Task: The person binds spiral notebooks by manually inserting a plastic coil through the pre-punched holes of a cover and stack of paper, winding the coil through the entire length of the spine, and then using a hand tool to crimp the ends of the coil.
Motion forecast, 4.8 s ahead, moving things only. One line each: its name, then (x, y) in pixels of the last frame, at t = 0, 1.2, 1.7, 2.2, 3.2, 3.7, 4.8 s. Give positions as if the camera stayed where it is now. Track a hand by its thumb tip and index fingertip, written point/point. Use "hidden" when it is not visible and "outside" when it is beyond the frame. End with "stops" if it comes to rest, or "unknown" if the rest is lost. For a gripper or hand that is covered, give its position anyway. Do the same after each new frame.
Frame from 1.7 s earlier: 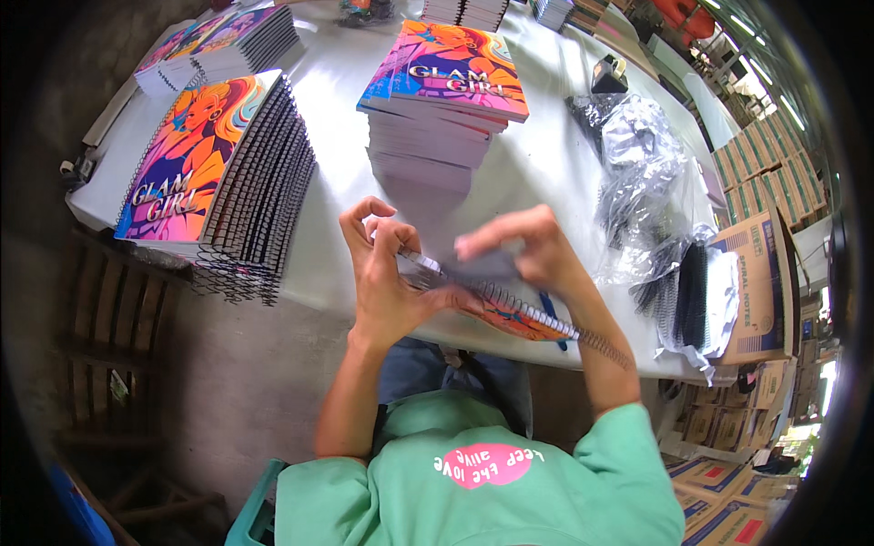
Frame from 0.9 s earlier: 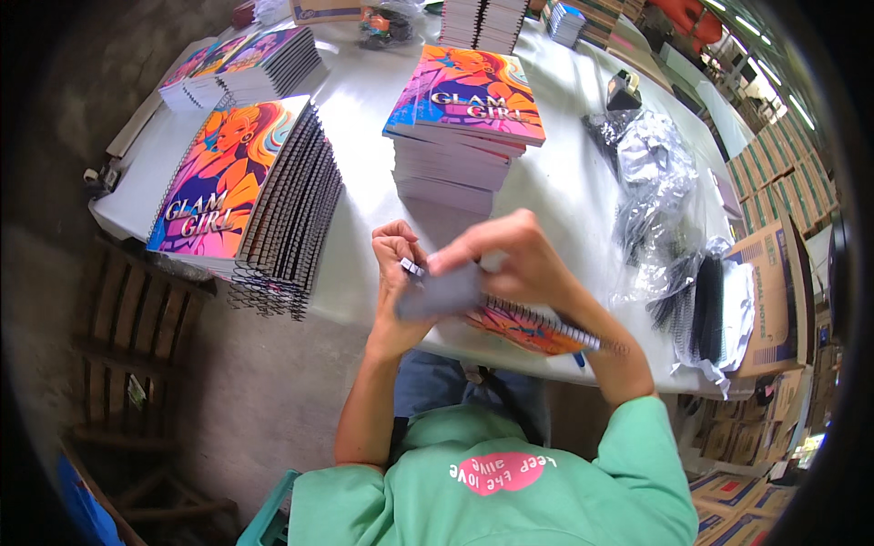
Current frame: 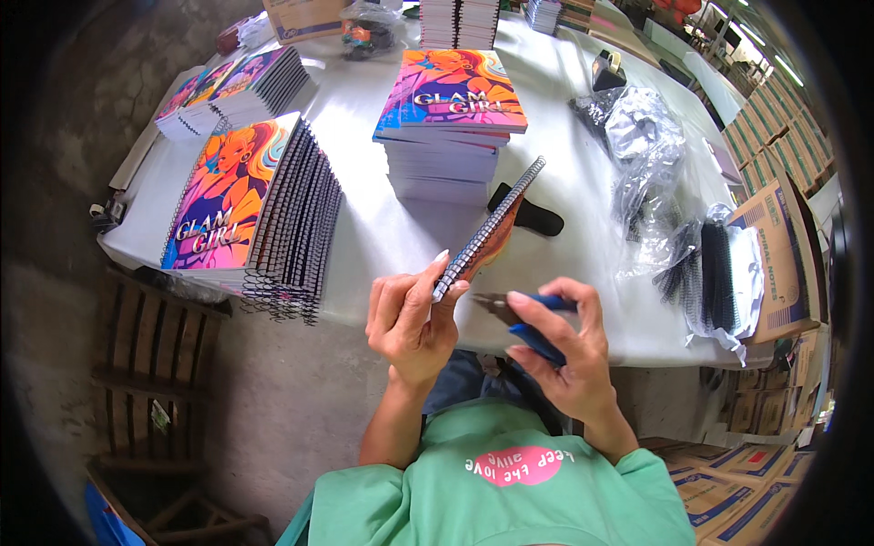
colorful Glam Girl notebook: (489, 240) (438, 266) (247, 131) (255, 191) (230, 189) stops
colorful Glam Girl notebook: (464, 90) (464, 90) (464, 90) (464, 90) (498, 82) (528, 220) (482, 279)
black spiral coil: (489, 228) (417, 196) (308, 160) (329, 190) (269, 188) stops
blue-handled pliers: (526, 318) hidden (577, 293) stops
left hand: (456, 277)/(442, 256) (264, 339)/(192, 307) (134, 292)/(135, 264) (158, 266)/(174, 237) (479, 125)/(437, 103) (456, 199)/(460, 169) (537, 293)/(521, 260)
right hand: (515, 350)/(524, 292) (539, 217)/(553, 162) (164, 126)/(156, 124) (304, 84)/(297, 97) (525, 95)/(542, 86) (721, 241)/(720, 226) (584, 322)/(580, 275)

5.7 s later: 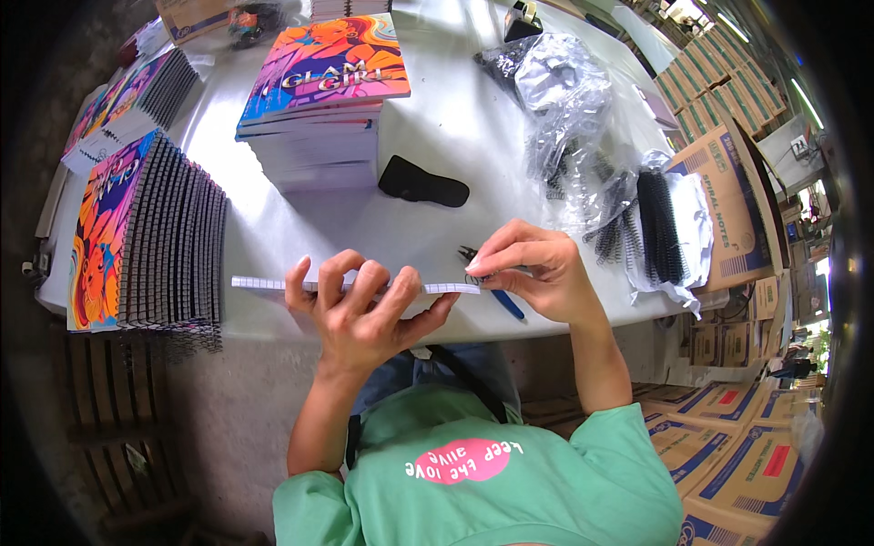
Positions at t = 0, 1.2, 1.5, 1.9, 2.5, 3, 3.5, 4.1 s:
colorful Glam Girl notebook: (355, 287) (353, 293) (345, 292) (348, 293) (345, 302) (344, 292) (327, 298) (321, 307)
black spiral coil: (481, 278) (519, 318) (480, 355) (501, 311) (502, 312) (470, 284) (462, 313) (420, 307)
flat black rubber pad: (422, 184) (419, 185) (517, 328) (472, 256) (416, 266) (459, 231) (428, 299) (386, 298)
left hand: (440, 285)/(407, 288) (445, 305)/(400, 308) (451, 301)/(393, 306) (457, 313)/(390, 312) (453, 319)/(381, 259) (395, 289)/(324, 269) (389, 296)/(313, 267) (352, 284)/(267, 251)
right hand: (489, 284)/(475, 266) (436, 195)/(430, 157) (513, 277)/(483, 273) (483, 277)/(466, 274) (460, 253)/(431, 255) (430, 259)/(410, 255) (406, 248)/(378, 247) (367, 246)/(330, 247)

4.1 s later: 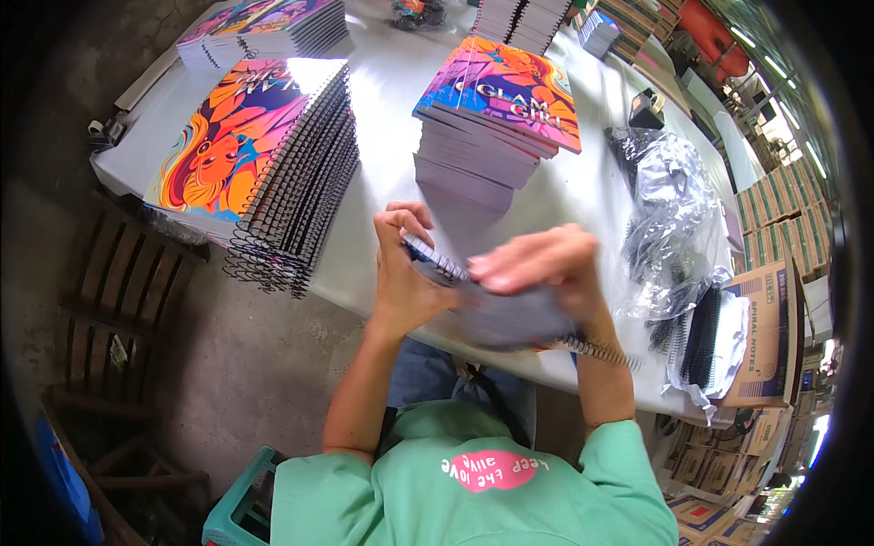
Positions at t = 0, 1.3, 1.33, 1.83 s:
colorful Glam Girl notebook: (471, 300) (518, 244) stops
black spiral coil: (539, 332) (524, 228) (522, 227) (514, 223)
flat black rubber pad: (511, 314) (592, 228) stops
blue-handled pliers: hidden (551, 340) (540, 334) (507, 313)
left hand: (490, 291)/(412, 227) (470, 274)/(463, 241) (470, 275)/(463, 241) (453, 282)/(462, 237)
right hand: (510, 264)/(487, 251) (532, 364)/(552, 313) (516, 371)/(533, 318) (490, 356)/(506, 298)

